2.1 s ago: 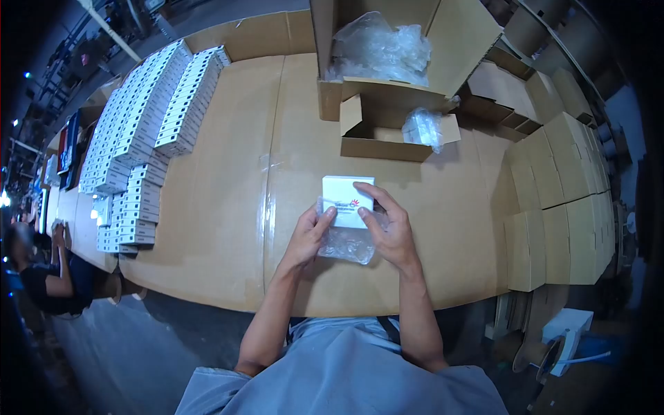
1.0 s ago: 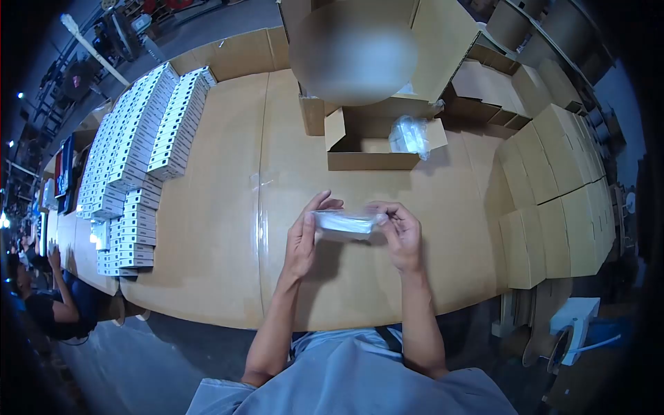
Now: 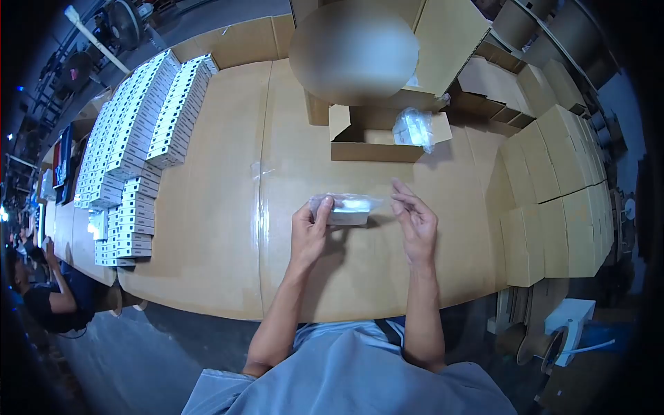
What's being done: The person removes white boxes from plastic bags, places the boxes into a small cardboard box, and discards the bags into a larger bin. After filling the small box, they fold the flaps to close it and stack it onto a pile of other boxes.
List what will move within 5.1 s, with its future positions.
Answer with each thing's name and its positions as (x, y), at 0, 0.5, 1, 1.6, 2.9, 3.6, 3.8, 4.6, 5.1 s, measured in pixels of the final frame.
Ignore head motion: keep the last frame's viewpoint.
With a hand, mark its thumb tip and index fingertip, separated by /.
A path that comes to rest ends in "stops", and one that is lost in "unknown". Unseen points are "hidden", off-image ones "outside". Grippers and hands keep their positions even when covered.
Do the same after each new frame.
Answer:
white box with logo: (349, 211) (348, 219) (350, 227) (412, 116) (403, 128) stops
clear plastic bag: (349, 207) (348, 217) (348, 229) (412, 117) (403, 127) stops
white box with logo: hidden hidden hidden hidden (210, 177) (422, 170) (440, 168) (455, 60) (396, 179)
clear plastic bag: hidden hidden hidden hidden hidden hidden hidden (388, 55) (353, 206)
left hand: (329, 198)/(339, 201) (317, 199)/(337, 199) (339, 234)/(343, 218) (205, 185)/(196, 170) (212, 201)/(205, 190) (391, 75)/(393, 69) (383, 75)/(383, 71) (379, 16)/(375, 32) (320, 168)/(332, 178)
right hand: (388, 211)/(385, 204) (362, 230)/(361, 212) (366, 233)/(367, 216) (422, 143)/(429, 132) (388, 170)/(401, 149) (417, 186)/(412, 179) (434, 183)/(430, 176) (416, 81)/(428, 61) (382, 202)/(381, 198)

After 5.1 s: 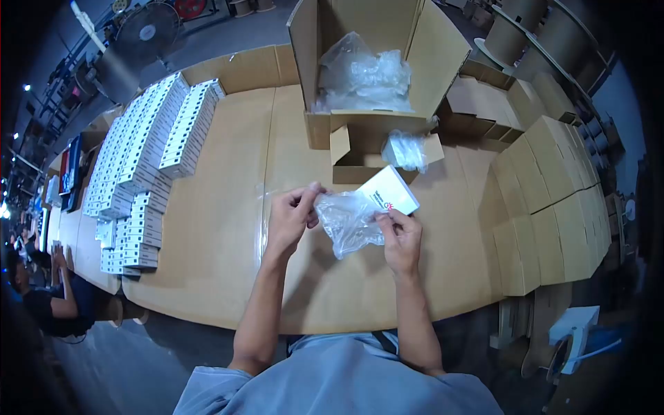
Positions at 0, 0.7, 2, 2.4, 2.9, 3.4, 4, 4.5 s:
white box with logo: (387, 196) (365, 239) (379, 230) (371, 234) (353, 208) (349, 229) (329, 224) (334, 239)
clear plastic bag: (348, 221) (337, 251) (338, 230) (331, 235) (341, 251) (338, 256) (327, 253) (334, 251)
left hand: (318, 187)/(329, 196) (323, 238)/(325, 240) (326, 254)/(320, 242) (341, 253)/(332, 233) (346, 265)/(339, 247) (344, 264)/(340, 237) (314, 233)/(326, 229) (307, 229)/(324, 228)
right hand: (374, 217)/(374, 214) (350, 258)/(350, 262) (359, 253)/(365, 250) (358, 259)/(360, 252) (354, 221)/(383, 199) (358, 219)/(364, 210) (358, 245)/(358, 236) (362, 234)/(362, 230)

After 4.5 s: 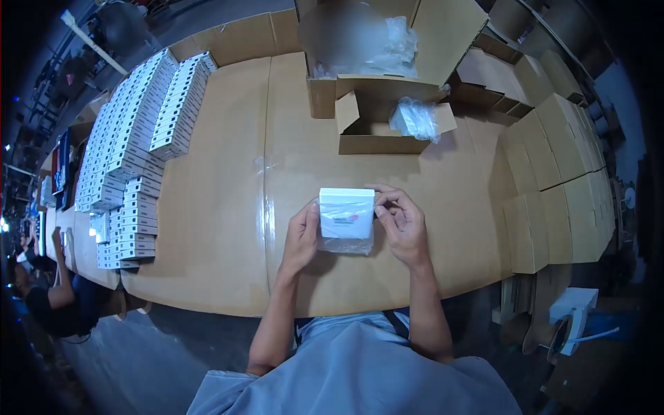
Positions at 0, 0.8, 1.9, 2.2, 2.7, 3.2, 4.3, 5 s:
white box with logo: (345, 215) (345, 208) (344, 213) (349, 219) (351, 218) (349, 216) (400, 116) (397, 121)
clear plastic bag: (345, 228) (345, 210) (342, 209) (349, 215) (344, 214) (348, 218) (400, 116) (397, 120)
white box with logo: hidden hidden hidden hidden hidden hidden (156, 149) (180, 156)
left hand: (316, 205)/(333, 202) (308, 198)/(312, 196) (323, 204)/(332, 202) (323, 204)/(335, 206) (322, 206)/(315, 177) (330, 218)/(333, 201) (173, 166)/(155, 148) (190, 177)/(180, 164)
right hand: (377, 209)/(376, 204) (380, 213)/(381, 206) (398, 196)/(396, 199) (358, 230)/(353, 215) (366, 228)/(365, 211) (370, 222)/(364, 205) (408, 130)/(411, 123) (392, 149)/(405, 122)

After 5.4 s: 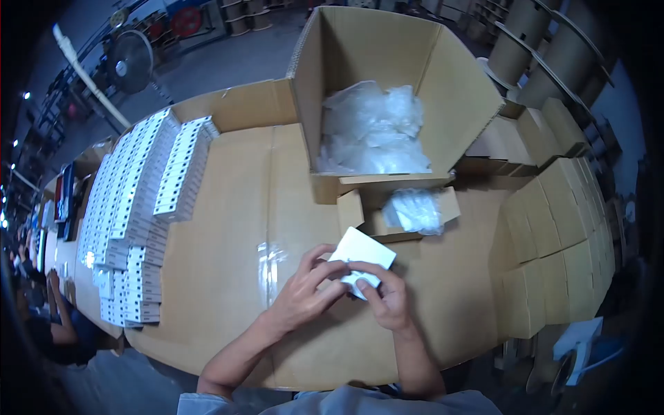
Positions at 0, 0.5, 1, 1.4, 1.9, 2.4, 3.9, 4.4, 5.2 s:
white box with logo: (361, 260) (440, 250) (458, 248) (475, 223) (398, 264) (368, 293) (379, 305) (388, 300) (368, 300)
clear plastic bag: hidden hidden (383, 136) (404, 117) (358, 298) (345, 325) (345, 325) (345, 308) (356, 322)
left hand: (342, 292)/(343, 285) (409, 191)/(393, 166) (373, 141)/(367, 135) (378, 112)/(374, 121) (318, 299)/(312, 303) (329, 304)/(324, 305) (336, 318)/(328, 317) (315, 302)/(291, 275) (354, 334)/(348, 318)
right hand: (357, 283)/(350, 266) (432, 271)/(429, 265) (449, 267)/(446, 261) (453, 249)/(458, 231) (387, 280)/(382, 277) (354, 318)/(359, 308) (364, 324)/(370, 318) (368, 323)/(375, 318) (371, 317)/(406, 290)

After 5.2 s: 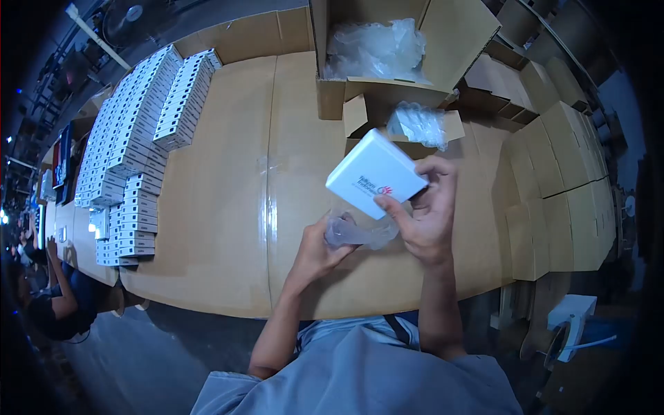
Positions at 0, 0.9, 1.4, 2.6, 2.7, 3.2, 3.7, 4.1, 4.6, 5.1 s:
white box with logo: (376, 174) (353, 206) (351, 214) (355, 220) (354, 216) (354, 222) (356, 227) (402, 140) (393, 111) (400, 119)
clear plastic bag: (360, 229) (350, 225) (351, 224) (353, 217) (351, 213) (349, 219) (355, 229) (403, 137) (393, 109) (398, 117)
left hand: (358, 244)/(351, 225) (336, 215)/(342, 206) (323, 207)/(334, 192) (333, 210)/(346, 213) (327, 207)/(340, 209) (315, 202)/(337, 198) (342, 232)/(342, 208) (291, 217)/(295, 206) (218, 198)/(214, 189) (172, 153)/(161, 139)
right hand: (379, 198)/(416, 165) (382, 189)/(383, 175) (381, 214)/(382, 209) (378, 219)/(377, 218) (395, 205)/(393, 208) (366, 232)/(363, 212) (372, 230)/(374, 212) (412, 172)/(425, 170) (402, 140)/(409, 142) (405, 137)/(412, 128)

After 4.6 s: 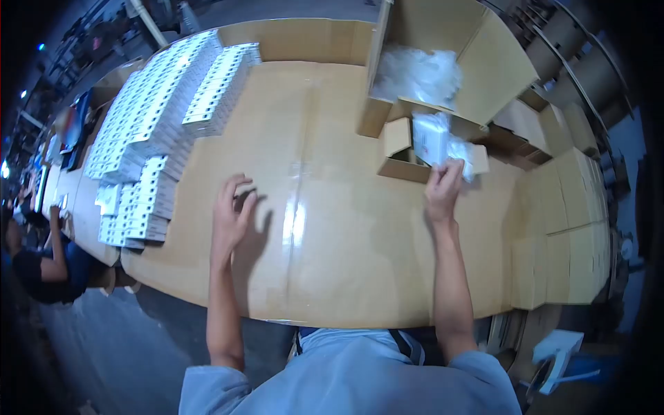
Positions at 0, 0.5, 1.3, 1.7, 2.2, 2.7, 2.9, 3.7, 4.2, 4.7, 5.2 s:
white box with logo: (431, 139) (436, 148) (434, 152) (426, 150) stops
clear plastic bag: (431, 137) (435, 146) (434, 151) (426, 149) stops
white box with logo: hidden (193, 127) (204, 135) (357, 174) (472, 178) (496, 177) (495, 168) (430, 225) (426, 221) (413, 214) (423, 219)
clear plastic bag: hidden hidden hidden hidden hidden (453, 77) (456, 145) (385, 235) (373, 234) (383, 244) (385, 215)
left hand: (254, 195)/(250, 185) (205, 140)/(195, 123) (206, 158)/(203, 149) (346, 210)/(349, 202) (423, 92)/(430, 88) (448, 68)/(435, 68) (447, 139)/(439, 140) (376, 208)/(378, 215) (351, 215)/(350, 229) (363, 224)/(367, 202) (381, 230)/(373, 232)
right hand: (436, 167)/(443, 170) (440, 165)/(447, 158) (434, 161)/(437, 156) (378, 206)/(377, 176) (462, 197)/(460, 189) (483, 196)/(482, 187) (474, 189)/(476, 173) (413, 244)/(412, 237) (427, 223)/(418, 235) (418, 222)/(412, 223) (403, 235)/(402, 226)

